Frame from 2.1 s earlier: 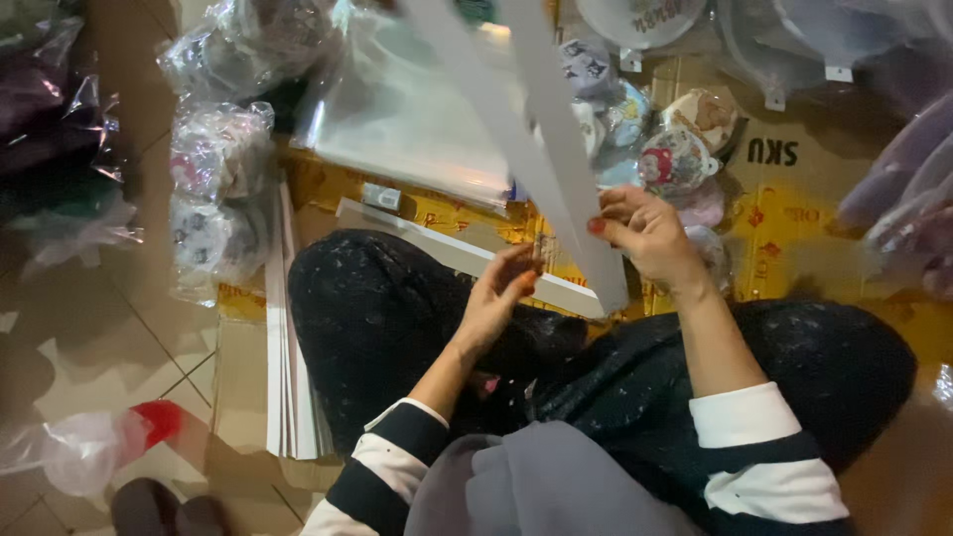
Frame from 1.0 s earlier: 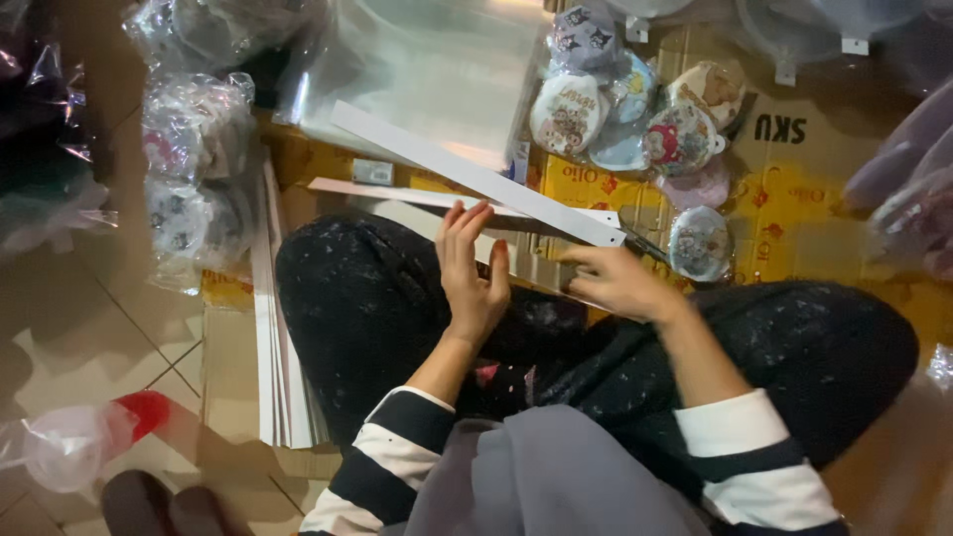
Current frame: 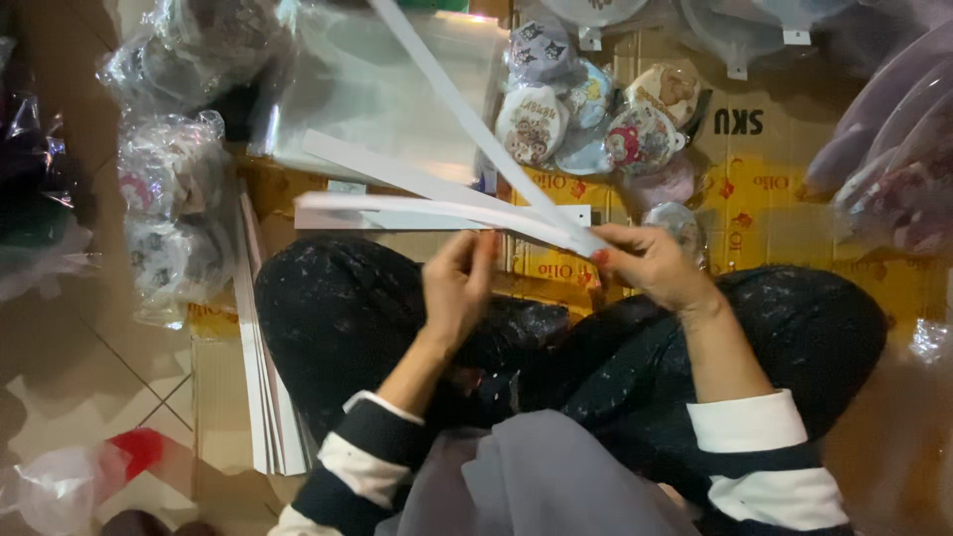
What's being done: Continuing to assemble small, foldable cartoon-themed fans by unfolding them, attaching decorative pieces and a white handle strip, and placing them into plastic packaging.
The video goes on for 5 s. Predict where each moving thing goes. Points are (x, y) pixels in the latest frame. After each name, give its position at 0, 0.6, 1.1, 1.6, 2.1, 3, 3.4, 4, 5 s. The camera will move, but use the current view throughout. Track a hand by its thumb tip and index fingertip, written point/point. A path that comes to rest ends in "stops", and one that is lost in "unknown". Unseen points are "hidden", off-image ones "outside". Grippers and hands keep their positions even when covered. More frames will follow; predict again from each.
white paper strip: (439, 188) (439, 188) (439, 188) (439, 188) (439, 188) (473, 217) (464, 225) (454, 237) (451, 238)
white paper strip: (447, 210) (426, 210) (428, 216) (433, 235) (448, 245) (465, 267) stops
white paper strip: (462, 112) (443, 136) (434, 210) (439, 231) (452, 243) hidden hidden hidden hidden
small round pouch with red cartoon print: (642, 138) (642, 138) (642, 138) (642, 138) (642, 138) (642, 138) (642, 138) (642, 138) (712, 143)
left hand: (492, 245)/(493, 269) (480, 241)/(489, 227) (498, 261)/(502, 227) (364, 196)/(375, 179) (383, 183)/(369, 161) (426, 208)/(438, 178) (429, 223)/(427, 200) (440, 233)/(451, 172) (420, 206)/(416, 159)
right hand: (597, 261)/(582, 242) (584, 254)/(578, 238) (554, 261)/(546, 249) (574, 266)/(566, 254) (564, 263)/(554, 259) (537, 259)/(541, 215) (547, 246)/(528, 234) (609, 198)/(610, 154) (672, 177)/(730, 151)

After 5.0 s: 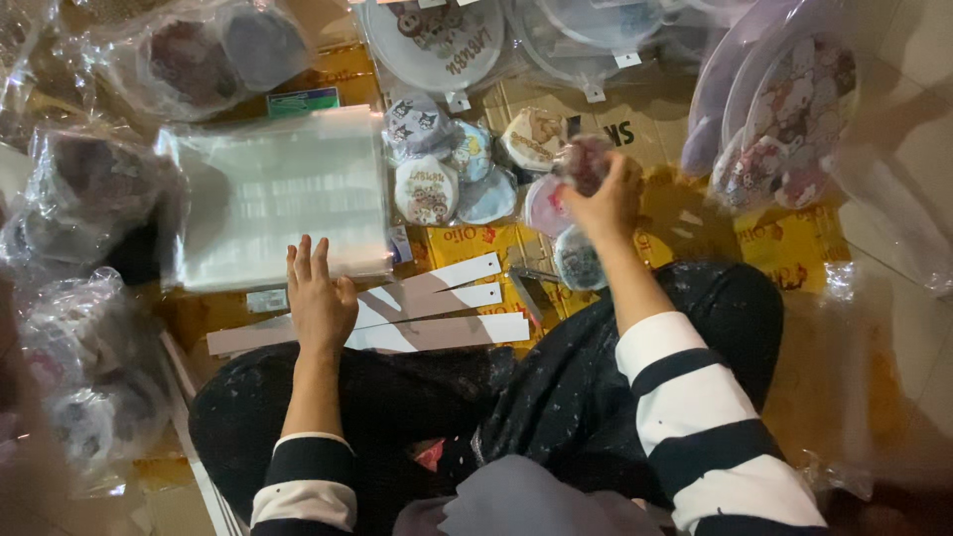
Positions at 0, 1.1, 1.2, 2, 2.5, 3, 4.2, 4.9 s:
small round pouch with red cartoon print: (585, 162) hidden hidden (762, 156) (737, 176) stops
large round cartoon fan in plastic bag: (792, 119) (908, 85) (905, 103) (786, 101) (757, 122) stops
small round pouch with red cartoon print: (554, 201) (554, 201) (554, 201) (554, 201) (554, 201) (558, 157) (435, 293) (469, 226)
light blue round fabric pouch: (487, 197) (487, 197) (487, 197) (487, 197) (487, 197) (487, 197) (492, 204) (456, 311)
small clear plastic wrapper: hidden hidden hidden hidden hidden hidden (491, 204) (456, 311)
left hand: (342, 289)/(325, 248) (335, 285)/(320, 250) (334, 283)/(320, 250) (339, 286)/(320, 250) (340, 284)/(319, 247) (346, 278)/(327, 243) (421, 295)/(414, 290) (454, 308)/(446, 290)
right hand: (565, 198)/(606, 163) (883, 162)/(931, 142) (884, 157)/(942, 136) (725, 168)/(760, 135) (586, 192)/(598, 161) (554, 198)/(568, 175) (499, 212)/(521, 196) (483, 305)/(479, 288)

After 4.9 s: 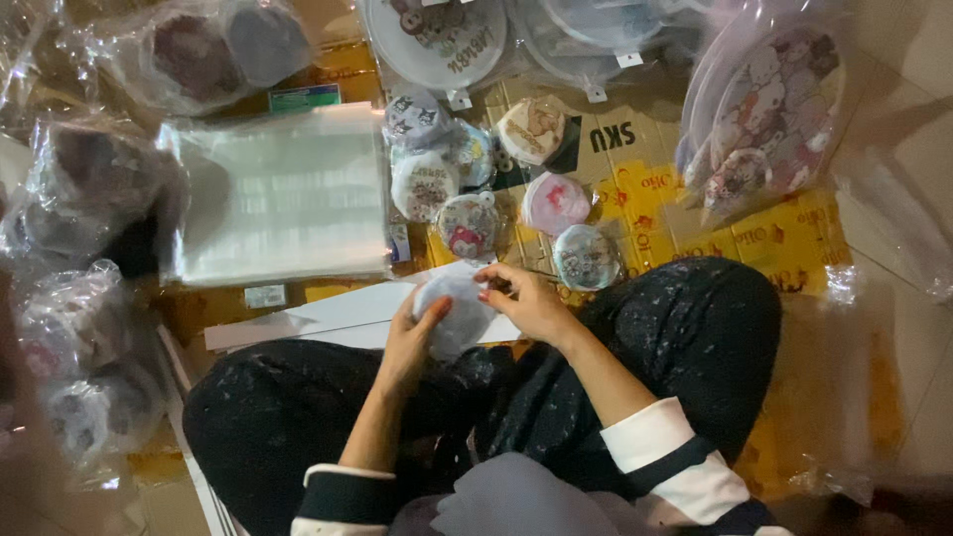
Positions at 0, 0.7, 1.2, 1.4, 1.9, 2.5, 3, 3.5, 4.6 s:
light blue round fabric pouch: (453, 310) (433, 300) (457, 322) (465, 318) (465, 318) (463, 281) (419, 280) (427, 285) (451, 311)
small clear plastic wrapper: (453, 310) (433, 300) (457, 322) (465, 317) (466, 318) (464, 280) (420, 283) (429, 284) (449, 305)
left hand: (451, 307)/(444, 289) (410, 300)/(410, 284) (440, 306)/(443, 291) (436, 299)/(445, 291) (436, 300)/(444, 296) (401, 291)/(424, 276) (379, 290)/(420, 273) (401, 289)/(396, 270) (435, 296)/(435, 285)
right hand: (480, 304)/(476, 287) (602, 193)/(606, 164) (469, 302)/(465, 288) (480, 290)/(480, 282) (477, 282)/(475, 278) (509, 253)/(505, 254) (456, 329)/(452, 331) (476, 288)/(484, 289) (473, 281)/(470, 274)

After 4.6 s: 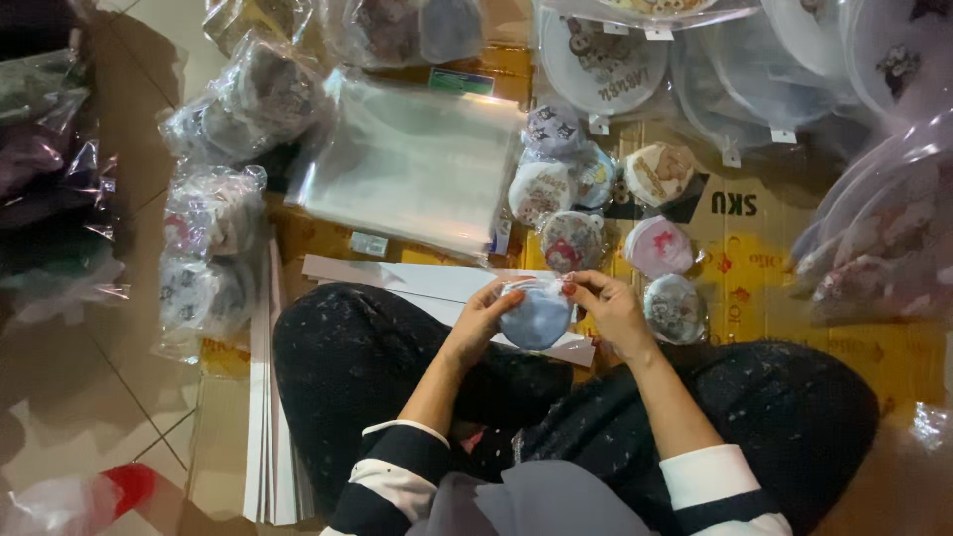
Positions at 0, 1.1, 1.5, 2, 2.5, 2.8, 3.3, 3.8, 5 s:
light blue round fabric pouch: (535, 314) (545, 313) (534, 321) (541, 320) (507, 298) (520, 306) (584, 248) (591, 255) (591, 255)
small clear plastic wrapper: (535, 308) (546, 309) (535, 316) (541, 314) (508, 295) (520, 301) (496, 263) (519, 269) (527, 285)
left hand: (526, 295)/(526, 285) (516, 296)/(531, 288) (522, 301)/(531, 301) (513, 308)/(525, 305) (465, 282)/(474, 273) (483, 279)/(493, 279) (467, 275)/(482, 271) (475, 272)/(484, 263) (505, 294)/(520, 267)
right hand: (565, 294)/(564, 286) (568, 286)/(571, 260) (553, 306)/(552, 300) (571, 283)/(567, 286) (603, 275)/(595, 267) (559, 308)/(552, 298) (596, 273)/(596, 272) (559, 294)/(558, 282) (571, 292)/(581, 284)

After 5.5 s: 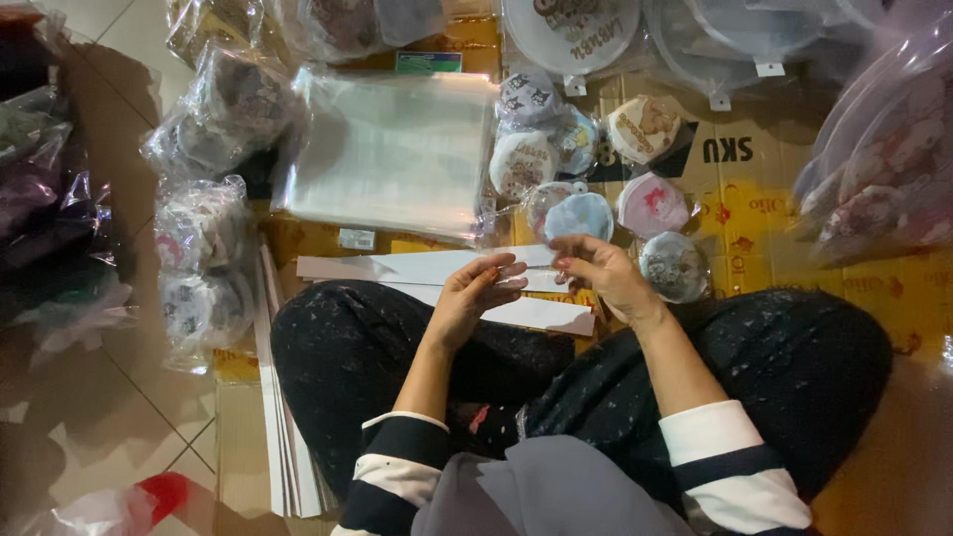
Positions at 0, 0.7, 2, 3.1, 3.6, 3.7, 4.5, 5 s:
light blue round fabric pouch: (579, 220) (579, 220) (579, 220) (579, 220) (579, 220) (574, 226) (546, 252) (515, 252)
small clear plastic wrapper: (529, 268) (511, 274) (500, 274) (526, 292) (519, 284) (520, 282) (510, 277) hidden
left hand: (496, 276)/(511, 263) (483, 257)/(504, 259) (498, 264)/(505, 265) (537, 300)/(538, 286) (514, 268)/(515, 270) (516, 267)/(516, 267) (506, 260)/(503, 254) (485, 251)/(500, 251)
right hand: (558, 269)/(555, 253) (568, 278)/(545, 271) (511, 321)/(491, 311) (539, 286)/(543, 286) (553, 259)/(561, 240) (572, 245)/(594, 205) (576, 242)/(583, 238) (593, 247)/(584, 230)

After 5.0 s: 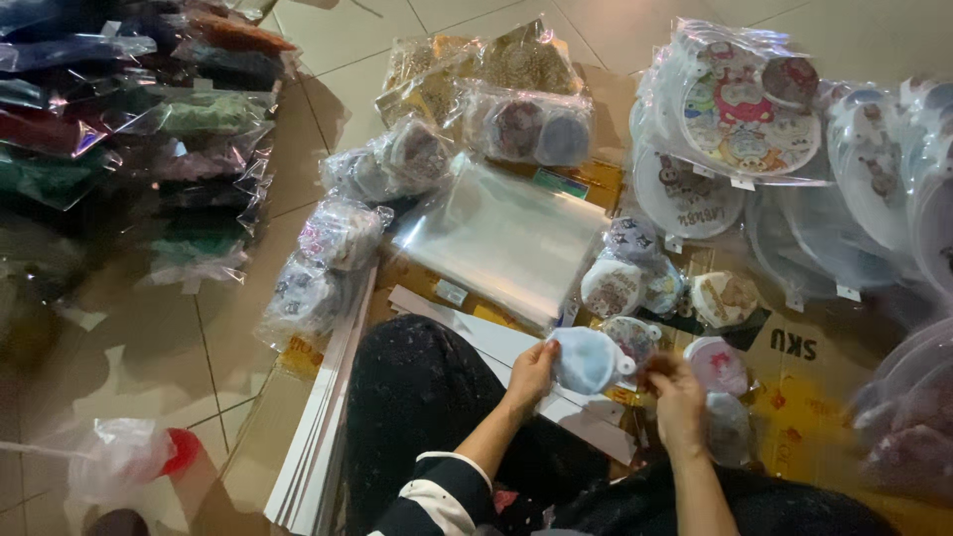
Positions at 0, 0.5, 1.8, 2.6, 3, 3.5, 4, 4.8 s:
light blue round fabric pouch: (582, 359) (570, 353) (572, 329) (572, 329) (572, 329) (572, 329) hidden hidden
foldable pale blue cartoon fan with white handle: (614, 363) (625, 354) (603, 368) (628, 352) (657, 363) (656, 365) (662, 304) (663, 318)
left hand: (555, 346)/(567, 353) (546, 340)/(556, 352) (580, 368)/(573, 357) (572, 360)/(567, 351) (581, 382)/(577, 373) (558, 365)/(556, 351) (555, 351)/(556, 338) (576, 368)/(565, 363)
right hand: (655, 382)/(652, 364) (645, 373)/(646, 366) (621, 386)/(617, 365) (671, 366)/(673, 347) (705, 363)/(705, 354) (776, 377)/(761, 366) (617, 369)/(612, 360) (588, 381)/(587, 383)

